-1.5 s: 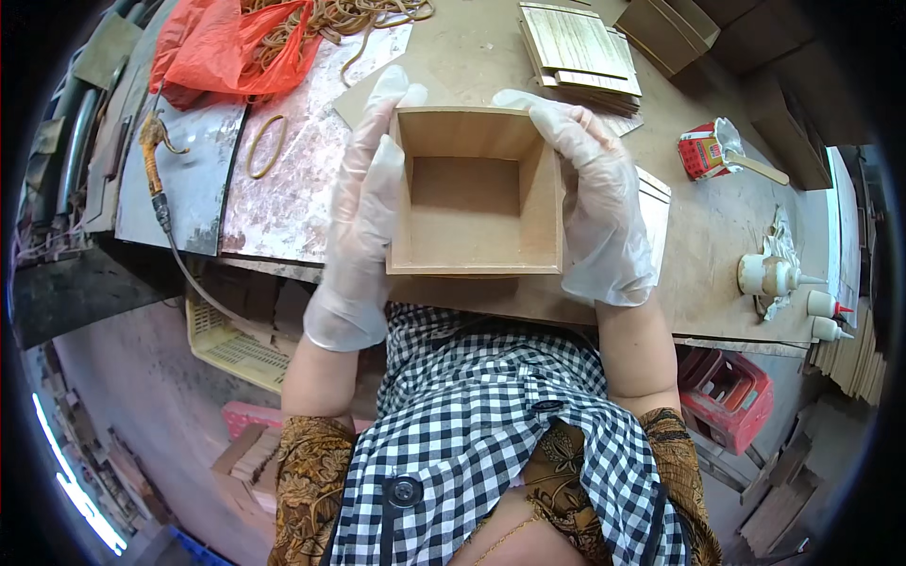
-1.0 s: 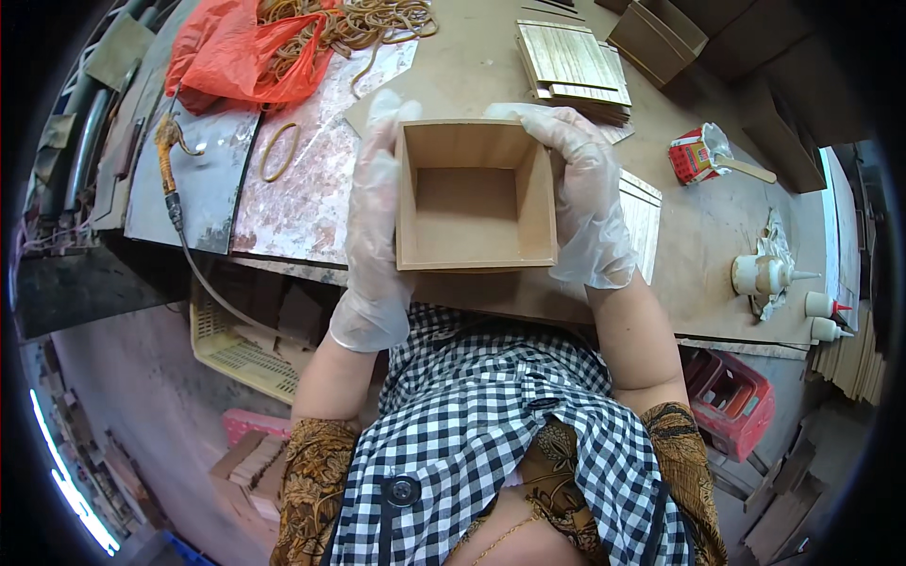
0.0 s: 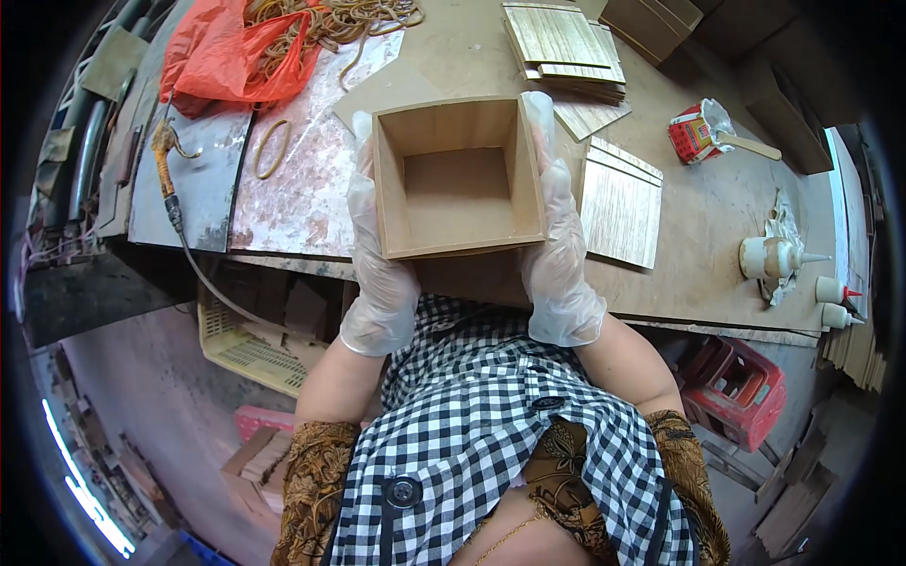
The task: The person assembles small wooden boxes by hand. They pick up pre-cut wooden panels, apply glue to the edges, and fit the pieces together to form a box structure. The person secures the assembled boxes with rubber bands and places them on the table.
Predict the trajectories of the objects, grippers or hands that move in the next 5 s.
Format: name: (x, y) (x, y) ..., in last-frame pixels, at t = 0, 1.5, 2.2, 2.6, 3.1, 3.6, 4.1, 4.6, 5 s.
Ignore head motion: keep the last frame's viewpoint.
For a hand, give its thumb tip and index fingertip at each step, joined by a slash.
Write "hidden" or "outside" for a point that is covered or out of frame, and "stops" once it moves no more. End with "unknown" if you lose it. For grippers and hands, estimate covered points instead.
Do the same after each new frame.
open-top brown wooden box: (459, 180) hidden (723, 54) (732, 67) (726, 60) (727, 61) stops
left hand: (365, 182)/(392, 126) (393, 227)/(368, 191) (394, 224)/(387, 184) (396, 226)/(398, 186) (399, 227)/(404, 189) (399, 230)/(405, 192) stops

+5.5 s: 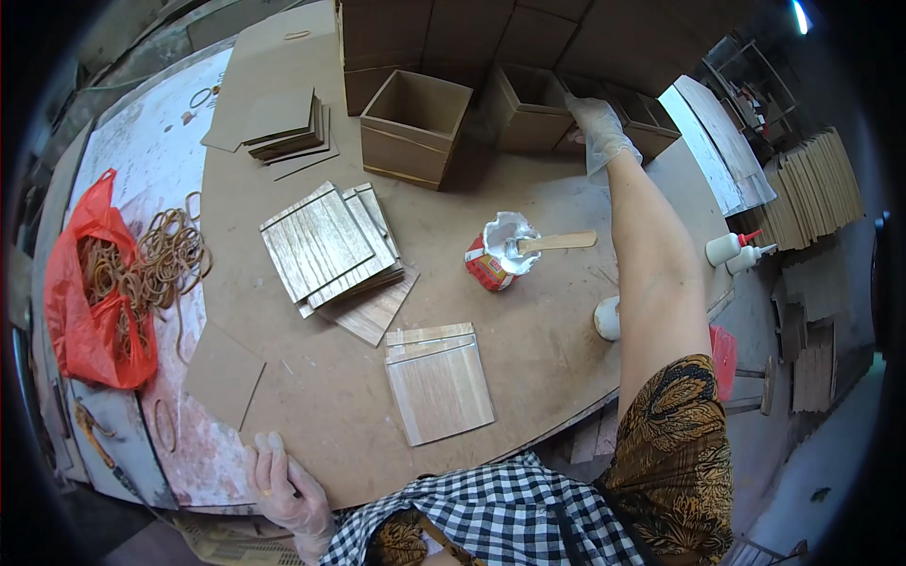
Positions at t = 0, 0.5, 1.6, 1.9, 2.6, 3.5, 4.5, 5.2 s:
grooved light wood-grain panel: (440, 389) (440, 389) (440, 389) (440, 389) (440, 389) (440, 389) (441, 393) (401, 413)
left hand: (283, 467)/(273, 443) (284, 468)/(272, 445) (285, 469)/(276, 447) (285, 469)/(276, 447) (289, 463)/(277, 441) (294, 459)/(277, 434) (442, 457)/(415, 348) (389, 456)/(366, 349)
right hand: (569, 92)/(569, 115) (596, 101)/(629, 105) (605, 111)/(617, 113) (605, 111)/(616, 114) (622, 97)/(638, 100) (378, 441)/(358, 403) (497, 413)/(498, 397) (509, 405)/(512, 392)

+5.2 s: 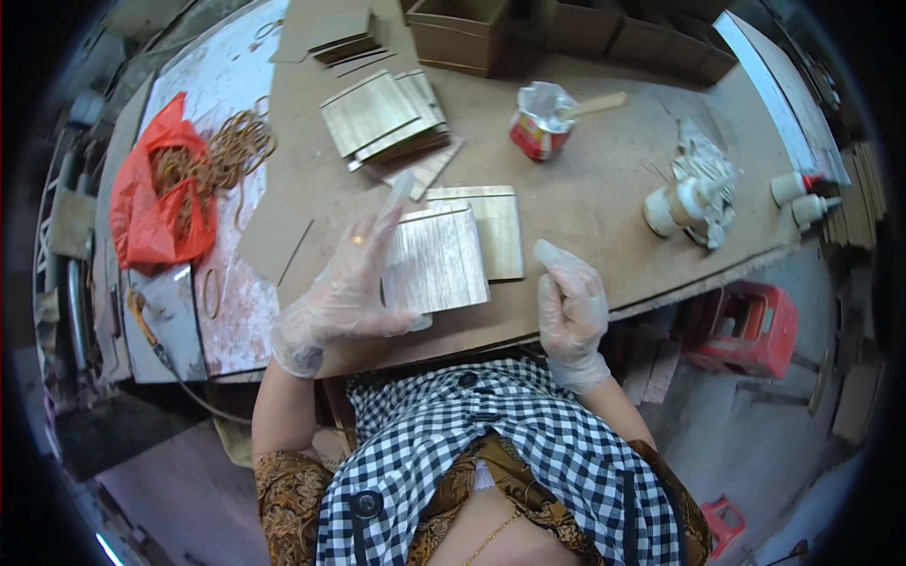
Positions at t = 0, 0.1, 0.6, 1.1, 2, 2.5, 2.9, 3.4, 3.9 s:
grooved light wood-grain panel: (435, 260) (398, 276) (356, 299) stops
plain brown square board: (276, 236) (276, 236) (283, 227) (256, 248) (350, 244) (353, 245) (356, 246) (352, 247) (346, 253)
left hand: (418, 315)/(408, 190) (390, 334)/(361, 217) (296, 260)/(241, 210) (246, 263)/(228, 255) (324, 268)/(322, 251) (314, 268)/(302, 290) (309, 273)/(313, 269) (312, 266)/(300, 291) (285, 280)/(311, 196)
right hand: (549, 278)/(552, 258) (553, 279)/(553, 262) (551, 277)/(549, 257) (548, 272)/(550, 244) (389, 239)/(386, 238) (398, 241)/(381, 233) (387, 244)/(378, 236) (385, 251)/(373, 236) (368, 253)/(344, 239)

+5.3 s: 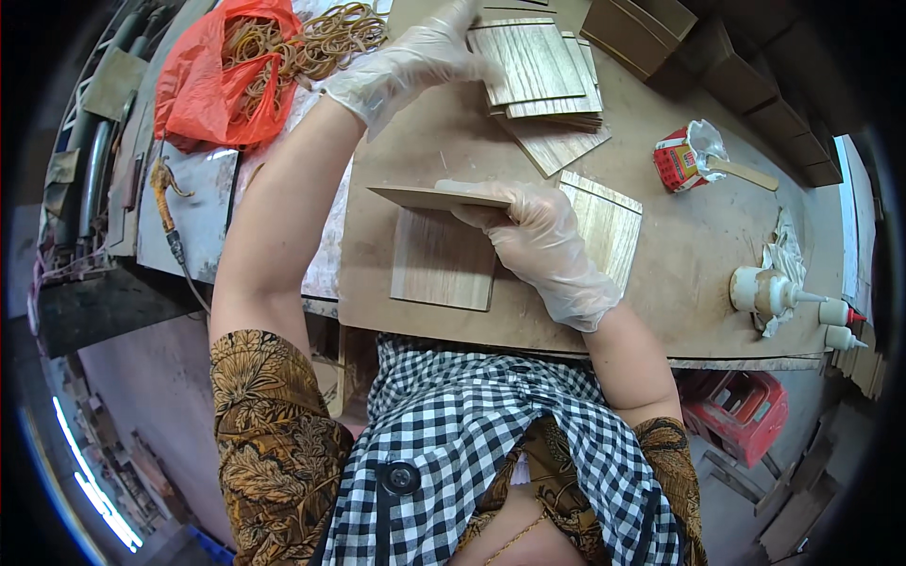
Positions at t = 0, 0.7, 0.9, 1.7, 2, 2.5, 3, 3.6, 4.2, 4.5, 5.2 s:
grooved light wood-grain panel: (527, 61) (523, 65) (522, 64) (518, 62) (518, 63) (419, 15) (326, 218) (340, 233) (352, 235) (359, 234) (370, 233)
left hand: (507, 83)/outside (498, 72)/(484, 76) (486, 56)/(477, 64) (481, 58)/(479, 58) (493, 58)/(490, 58) (371, 30)/(367, 9) (287, 202)/(285, 173) (330, 230)/(319, 186) (340, 232)/(329, 184) (350, 239)/(343, 186) (365, 248)/(357, 189)
right hand: (476, 215)/(450, 191) (467, 213)/(450, 192) (463, 212)/(448, 191) (462, 212)/(449, 191) (468, 211)/(453, 190) (468, 212)/(453, 190) (474, 212)/(462, 195) stops

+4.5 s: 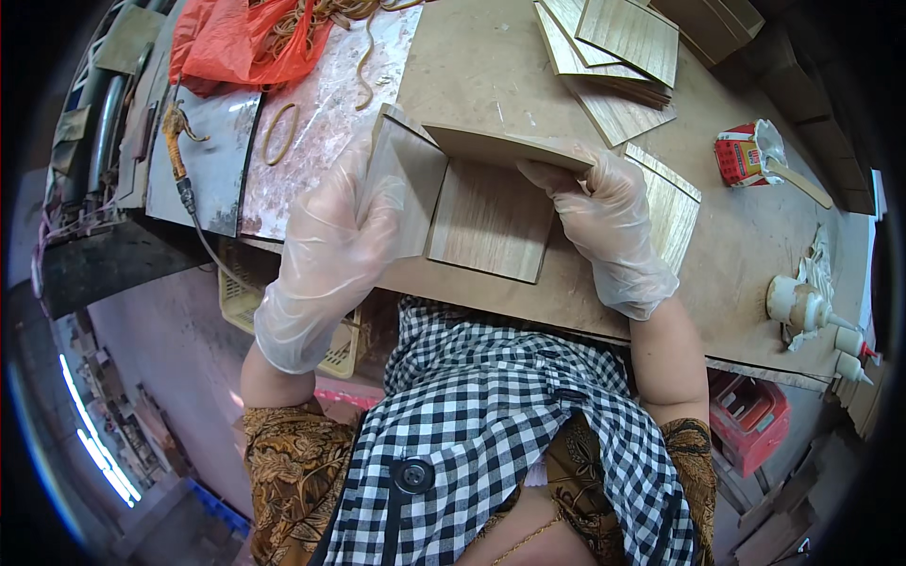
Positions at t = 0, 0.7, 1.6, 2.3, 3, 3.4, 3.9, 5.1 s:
grooved light wood-grain panel: (403, 184) (416, 183) (421, 194) (413, 197) (416, 202) (429, 218) (442, 211) (431, 222)
left hand: (389, 190)/(385, 129) (406, 201)/(401, 134) (404, 163)/(403, 134) (383, 87)/(476, 80) (391, 88)/(491, 89) (387, 90)/(498, 104) (395, 194)/(406, 87) (466, 317)/(403, 144)

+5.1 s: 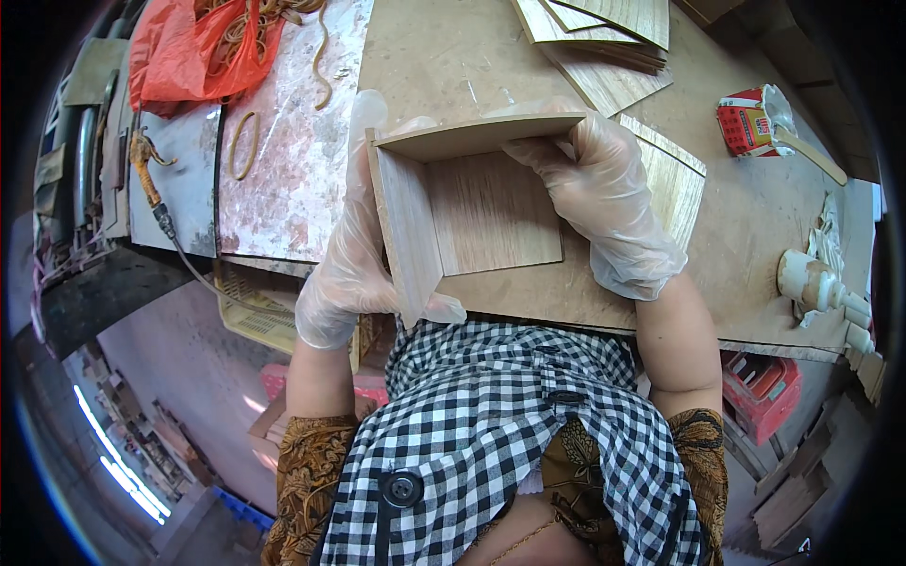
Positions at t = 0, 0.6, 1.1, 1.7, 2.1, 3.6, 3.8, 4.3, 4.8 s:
left hand: (454, 324)/(370, 139) (459, 328)/(379, 139) (459, 332)/(382, 137) (459, 328)/(384, 139) (459, 327)/(385, 142) (658, 221)/(702, 144) (635, 261)/(703, 144) (640, 256)/(724, 144) (648, 253)/(730, 153)
right hand: (510, 144)/(514, 122) (513, 147)/(514, 123) (516, 146)/(516, 125) (516, 145)/(514, 122) (516, 146)/(517, 119) (705, 273)/(693, 270) (698, 280)/(690, 270) (696, 292)/(689, 280) (664, 300)/(662, 292)

